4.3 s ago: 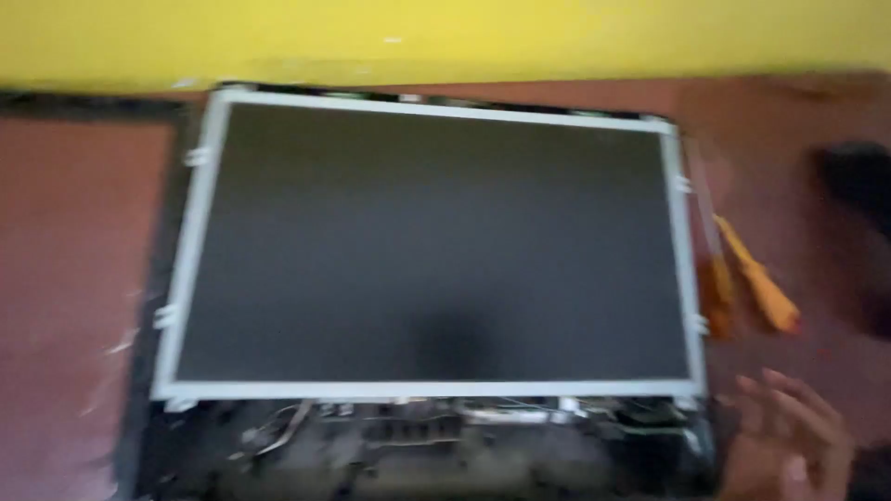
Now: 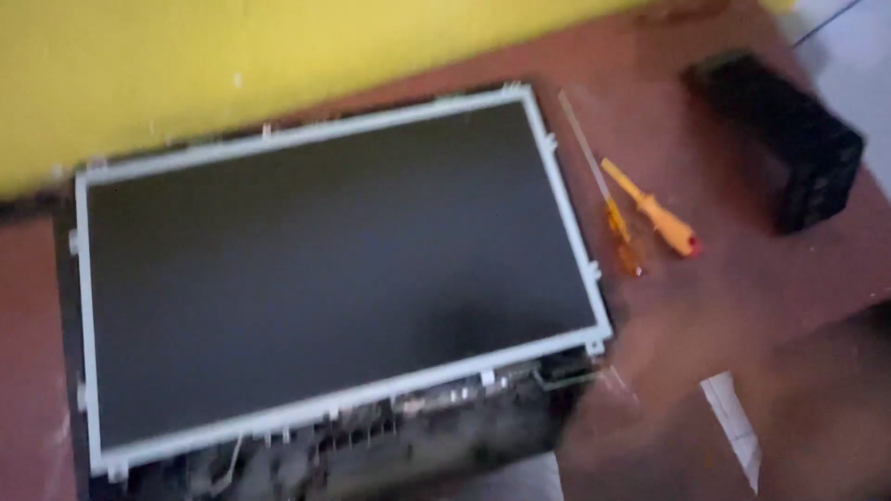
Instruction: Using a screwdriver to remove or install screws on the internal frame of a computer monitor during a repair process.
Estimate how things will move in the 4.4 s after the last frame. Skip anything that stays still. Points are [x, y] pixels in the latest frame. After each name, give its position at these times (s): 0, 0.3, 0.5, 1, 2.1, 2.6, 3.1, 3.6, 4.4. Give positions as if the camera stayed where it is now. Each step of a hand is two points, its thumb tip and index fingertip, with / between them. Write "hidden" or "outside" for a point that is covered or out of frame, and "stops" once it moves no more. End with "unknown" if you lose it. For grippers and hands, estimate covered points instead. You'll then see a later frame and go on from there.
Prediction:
orange screwdriver with red cap: [657, 213] [657, 213] [673, 204] [825, 159] [635, 25] [629, 35] [646, 43] [627, 37] [639, 43]

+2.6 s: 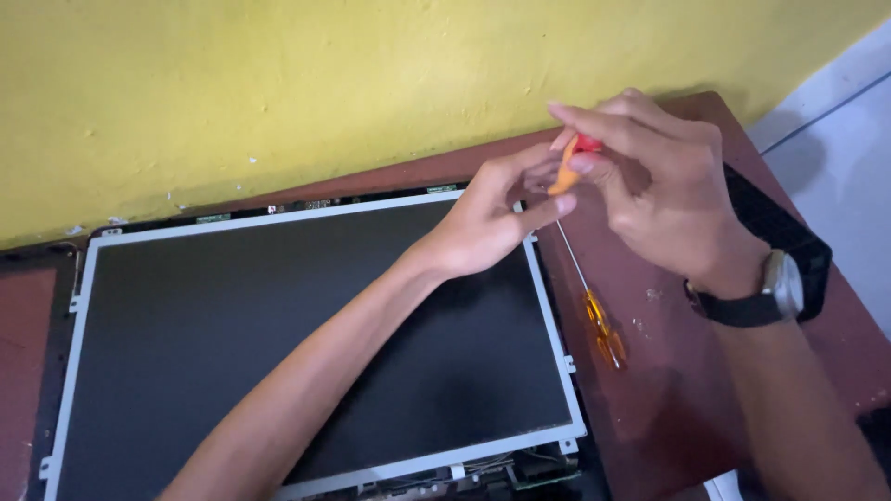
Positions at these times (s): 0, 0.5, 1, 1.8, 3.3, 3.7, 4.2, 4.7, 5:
orange screwdriver with red cap: [568, 170] [583, 176] [566, 171] [576, 176] [667, 339] [642, 406] [634, 403] [636, 414] [634, 417]
left hand: [574, 203]/[591, 155] [603, 212]/[570, 180] [603, 215]/[579, 174] [600, 211]/[573, 175] [538, 351]/[572, 303] [546, 449]/[576, 437] [539, 446]/[569, 436] stops
right hand: [579, 149]/[557, 112] [550, 159]/[579, 138] [563, 154]/[583, 135] [564, 163]/[561, 133] [678, 351]/[679, 276] [648, 425]/[645, 356] [641, 417]/[644, 350] [647, 429]/[663, 359] [643, 432]/[655, 364]

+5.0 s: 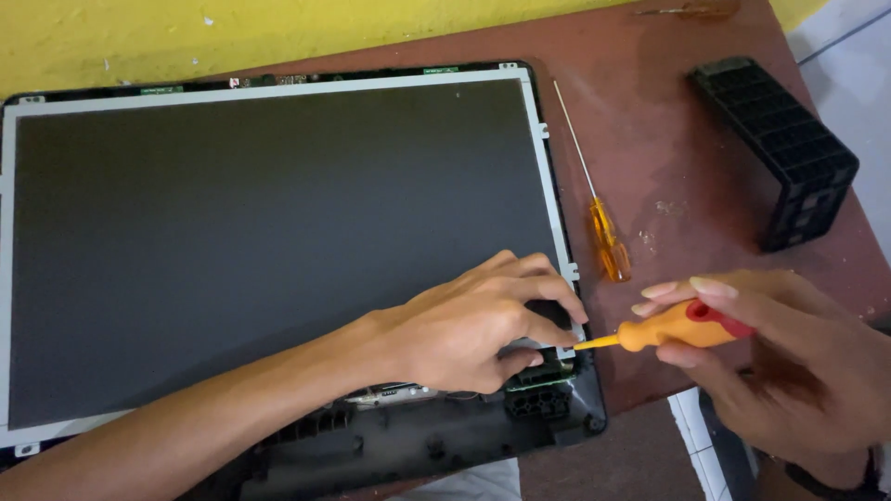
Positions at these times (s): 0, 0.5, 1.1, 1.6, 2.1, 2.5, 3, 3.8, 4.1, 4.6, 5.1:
orange screwdriver with red cap: [654, 331] [641, 360] [649, 338] [657, 349] [644, 324] [632, 334] [646, 332] [628, 328] [677, 336] [697, 342] [742, 350]
left hand: [539, 363]/[572, 351] [621, 378]/[681, 273] [641, 380]/[650, 352] [679, 380]/[621, 326] [670, 382]/[657, 321] [653, 375]/[638, 339] [660, 374]/[635, 339] [662, 408]/[691, 277] [544, 345]/[580, 350] [570, 338]/[576, 341] [571, 346]/[558, 348]
right hand: [659, 348]/[687, 276] [718, 381]/[656, 363] [651, 394]/[671, 355] [667, 392]/[655, 329] [710, 386]/[661, 349] [693, 395]/[635, 356] [707, 388]/[648, 342] [669, 351]/[650, 326] [704, 352]/[682, 308] [715, 351]/[715, 320] [777, 358]/[779, 319]

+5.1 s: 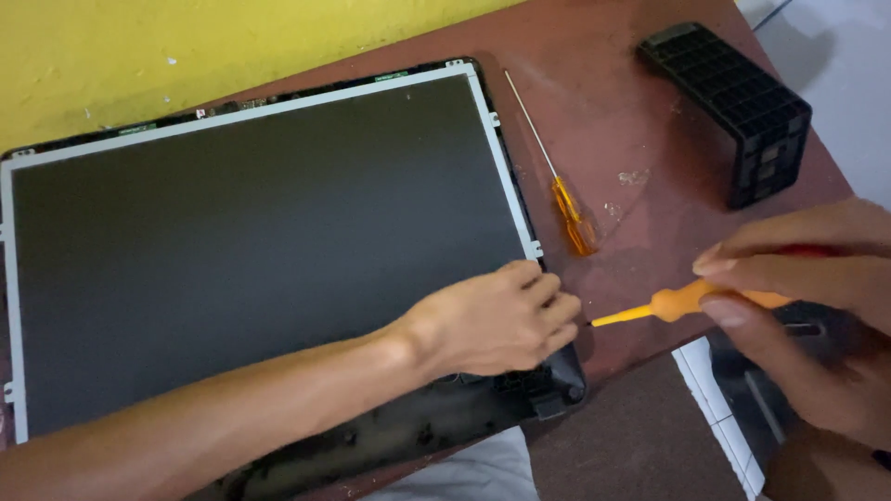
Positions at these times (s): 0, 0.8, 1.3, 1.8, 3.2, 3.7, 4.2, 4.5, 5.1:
orange screwdriver with red cap: [691, 299] [729, 287] [637, 263] [582, 290] stops
left hand: [547, 322]/[536, 326] [526, 329]/[544, 327] [547, 312]/[522, 321] [567, 231]/[601, 229] [546, 189]/[548, 193] [547, 189]/[551, 192] [547, 188]/[550, 196] [546, 188]/[549, 193] [502, 234]/[523, 202]
right hand: [713, 300]/[710, 262] [770, 279]/[763, 253] [624, 273]/[666, 278] [630, 271]/[628, 249] [677, 38]/[675, 17] [689, 47]/[681, 26] [682, 53]/[672, 33] [700, 35]/[698, 14] [589, 333]/[590, 301]

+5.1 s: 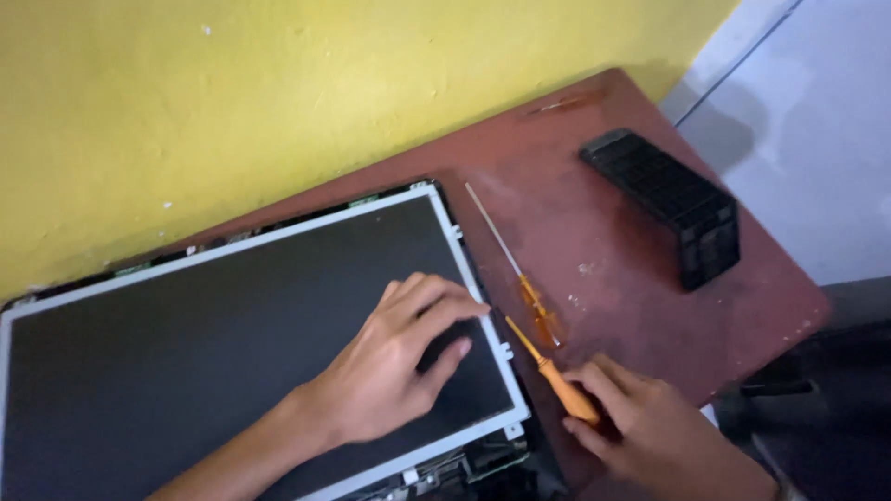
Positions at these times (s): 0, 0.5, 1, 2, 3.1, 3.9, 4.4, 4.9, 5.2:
orange screwdriver with red cap: [560, 384] [657, 449] outside outside outside outside outside outside outside
left hand: [469, 347]/[485, 317] outside/[272, 453] outside outside outside outside outside outside outside
right hand: [571, 425]/[568, 390] [626, 435]/[564, 384] outside outside outside outside outside outside outside

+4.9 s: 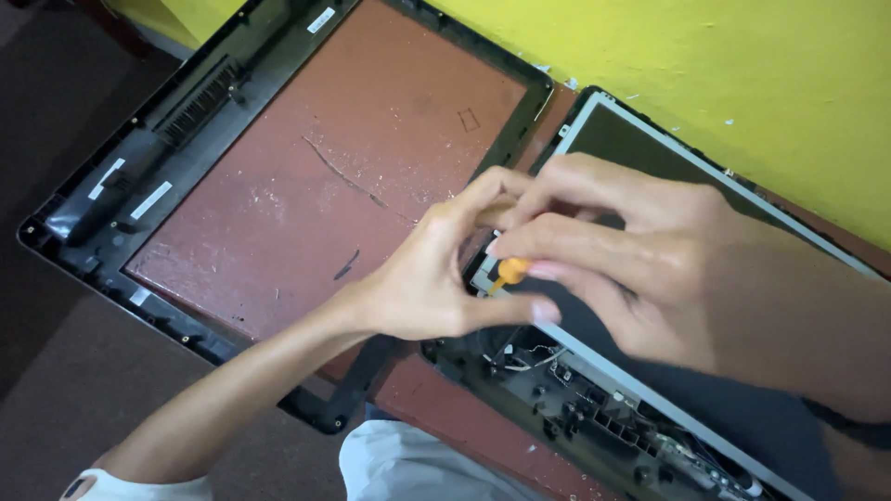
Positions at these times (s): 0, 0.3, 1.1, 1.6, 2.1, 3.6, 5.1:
orange screwdriver with red cap: [515, 269] [518, 260] [516, 272] [556, 281] outside outside [559, 143]
left hand: [549, 302]/[542, 217] [557, 304]/[555, 247] [542, 298]/[508, 245] [487, 299]/[481, 300] [808, 331]/[814, 334] outside [487, 214]/[503, 209]
right hand: [546, 256]/[516, 270] [521, 256]/[495, 234] [548, 263]/[504, 265] [575, 278]/[562, 292] outside outside [554, 146]/[552, 99]

